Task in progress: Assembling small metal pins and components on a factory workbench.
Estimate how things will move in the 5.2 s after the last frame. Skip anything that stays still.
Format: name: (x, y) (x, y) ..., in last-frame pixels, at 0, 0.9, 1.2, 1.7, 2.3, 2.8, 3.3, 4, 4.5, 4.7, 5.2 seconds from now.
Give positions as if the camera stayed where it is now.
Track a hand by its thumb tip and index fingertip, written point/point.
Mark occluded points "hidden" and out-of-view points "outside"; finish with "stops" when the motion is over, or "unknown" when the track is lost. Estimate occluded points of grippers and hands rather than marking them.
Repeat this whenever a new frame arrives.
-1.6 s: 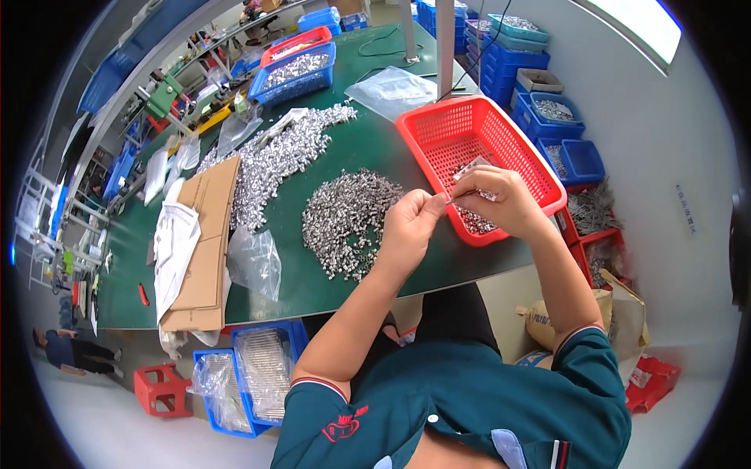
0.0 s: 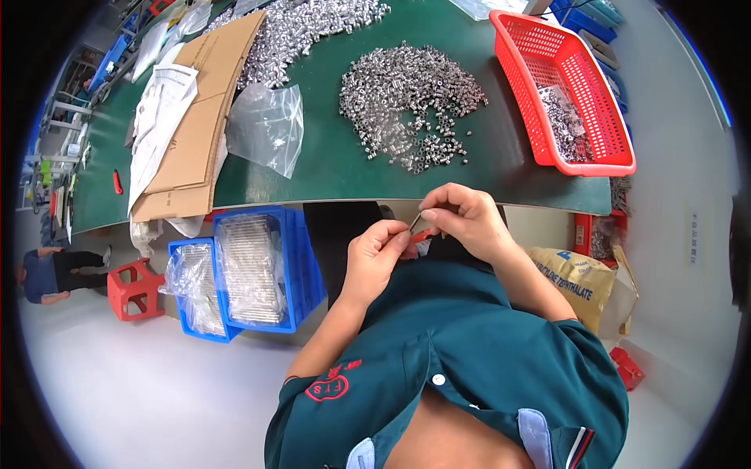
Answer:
thin metal pin: (414, 222) (416, 221) (413, 222) (415, 220) (424, 225) (428, 229) (429, 230) (423, 235) (416, 226) stops
left hand: (405, 233)/(410, 231) (407, 237)/(413, 233) (406, 237)/(411, 232) (406, 235)/(412, 232) (415, 232)/(419, 232) (417, 234)/(422, 237) (413, 236)/(417, 237) (413, 241)/(416, 246) (403, 237)/(406, 241) stops
right hand: (428, 214)/(427, 208) (456, 176)/(455, 166) (449, 170)/(451, 163) (455, 175)/(456, 170) (442, 211)/(441, 205) (448, 223)/(447, 216) (445, 224)/(447, 218) (423, 248)/(424, 235) (439, 176)/(440, 167) (436, 175)/(440, 170) (435, 207)/(435, 210)

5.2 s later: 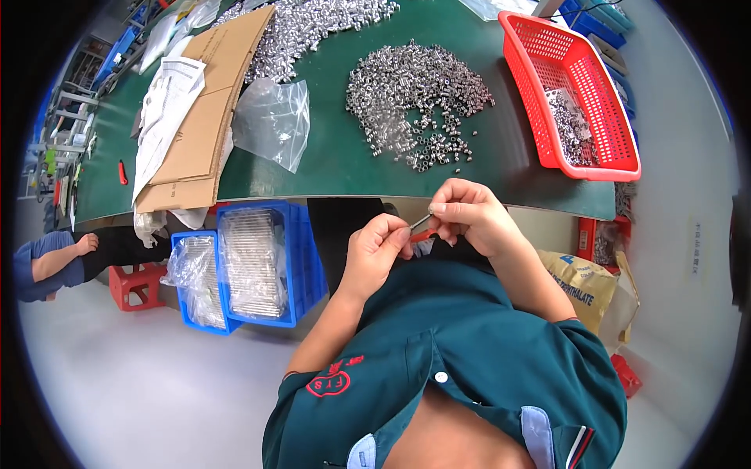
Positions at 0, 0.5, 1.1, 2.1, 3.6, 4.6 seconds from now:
thin metal pin: (419, 222) (419, 223) (426, 228) (428, 227) (401, 215) (424, 223)
left hand: (406, 230)/(408, 233) (406, 231)/(409, 234) (412, 233)/(416, 240) (416, 231)/(419, 235) (390, 225)/(396, 231) (411, 231)/(413, 235)
right hand: (439, 206)/(439, 209) (435, 213)/(433, 213) (435, 234)/(431, 219) (446, 220)/(444, 214) (446, 177)/(445, 167) (440, 207)/(442, 209)

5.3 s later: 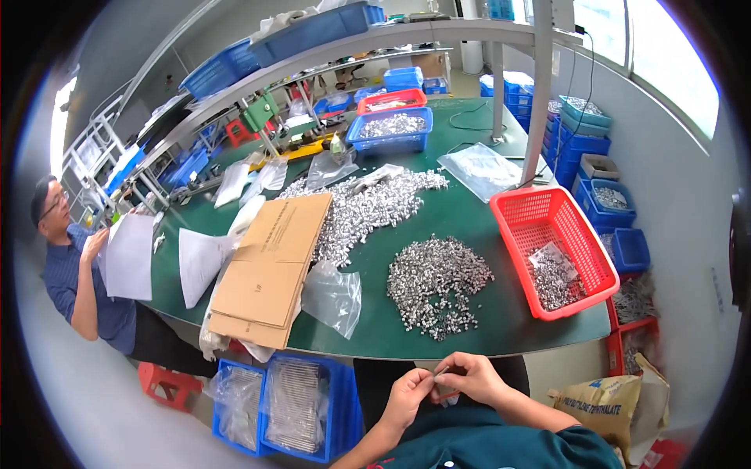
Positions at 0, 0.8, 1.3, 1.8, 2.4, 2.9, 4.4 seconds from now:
right hand: (440, 378)/(441, 368) (473, 329)/(471, 322) (475, 329)/(477, 324) (454, 354)/(453, 356) (445, 364)/(445, 359) (450, 370)/(446, 360) (447, 358)/(448, 360)

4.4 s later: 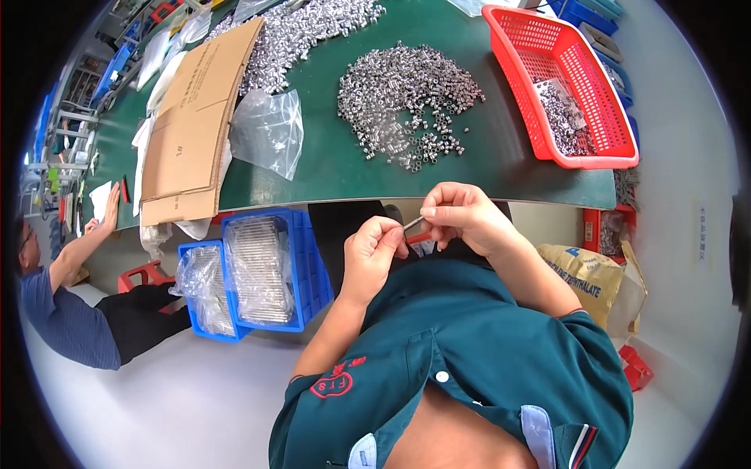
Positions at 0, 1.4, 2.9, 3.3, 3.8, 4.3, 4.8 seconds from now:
thin metal pin: (413, 223) (464, 185) (399, 214) (404, 213) (413, 228) stops
small metal ring: hidden hidden hidden (420, 196) (423, 220) stops
left hand: (399, 229)/(402, 234) (446, 184)/(447, 194) (386, 224)/(393, 233) (392, 221)/(398, 230) (400, 234)/(402, 243) (403, 234)/(401, 238) (401, 234)/(403, 244)
right hand: (427, 209)/(428, 212) (461, 197)/(459, 178) (437, 166)/(445, 160) (427, 197)/(427, 190) (433, 217)/(429, 213) (433, 218)/(433, 212) (430, 224)/(429, 210)

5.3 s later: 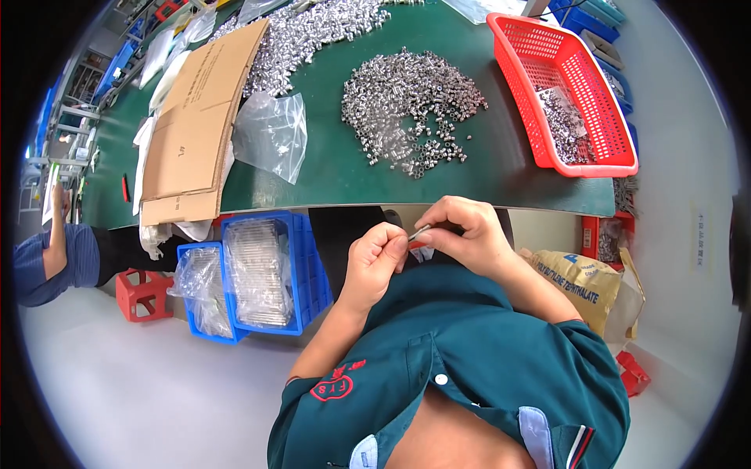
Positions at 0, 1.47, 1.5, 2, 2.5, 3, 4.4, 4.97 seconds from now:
thin metal pin: (418, 232) (405, 219) (404, 220) (407, 222) (411, 227) (414, 232) (418, 228) (398, 220)
small metal ring: hidden hidden hidden hidden (421, 220) (422, 226) (407, 236) hidden
left hand: (405, 238)/(406, 247) (392, 228)/(396, 241) (392, 229)/(396, 242) (394, 231)/(397, 242) (399, 232)/(402, 243) (403, 235)/(405, 246) (400, 234)/(405, 245) (387, 232)/(392, 237)
right hand: (424, 237)/(426, 228) (455, 185)/(454, 171) (456, 186)/(455, 172) (443, 186)/(440, 179) (425, 216)/(422, 212) (427, 227)/(431, 219) (415, 242)/(411, 230) (419, 178)/(421, 167)

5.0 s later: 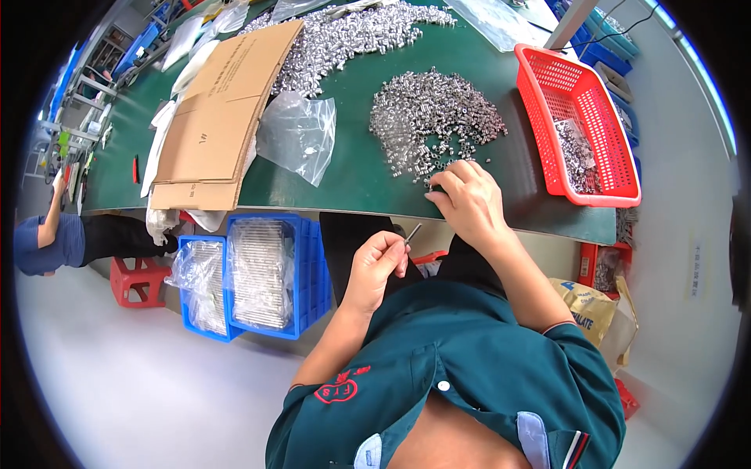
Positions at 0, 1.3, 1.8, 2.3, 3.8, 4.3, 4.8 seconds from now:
small metal ring: hidden hidden hidden (436, 222) (435, 229) (429, 231) (429, 236)
right hand: (437, 195)/(440, 184) (441, 207)/(443, 200) (448, 197)/(453, 191) (437, 228)/(441, 217) (442, 220)/(439, 224) (435, 231)/(429, 227) (437, 238)/(438, 230)

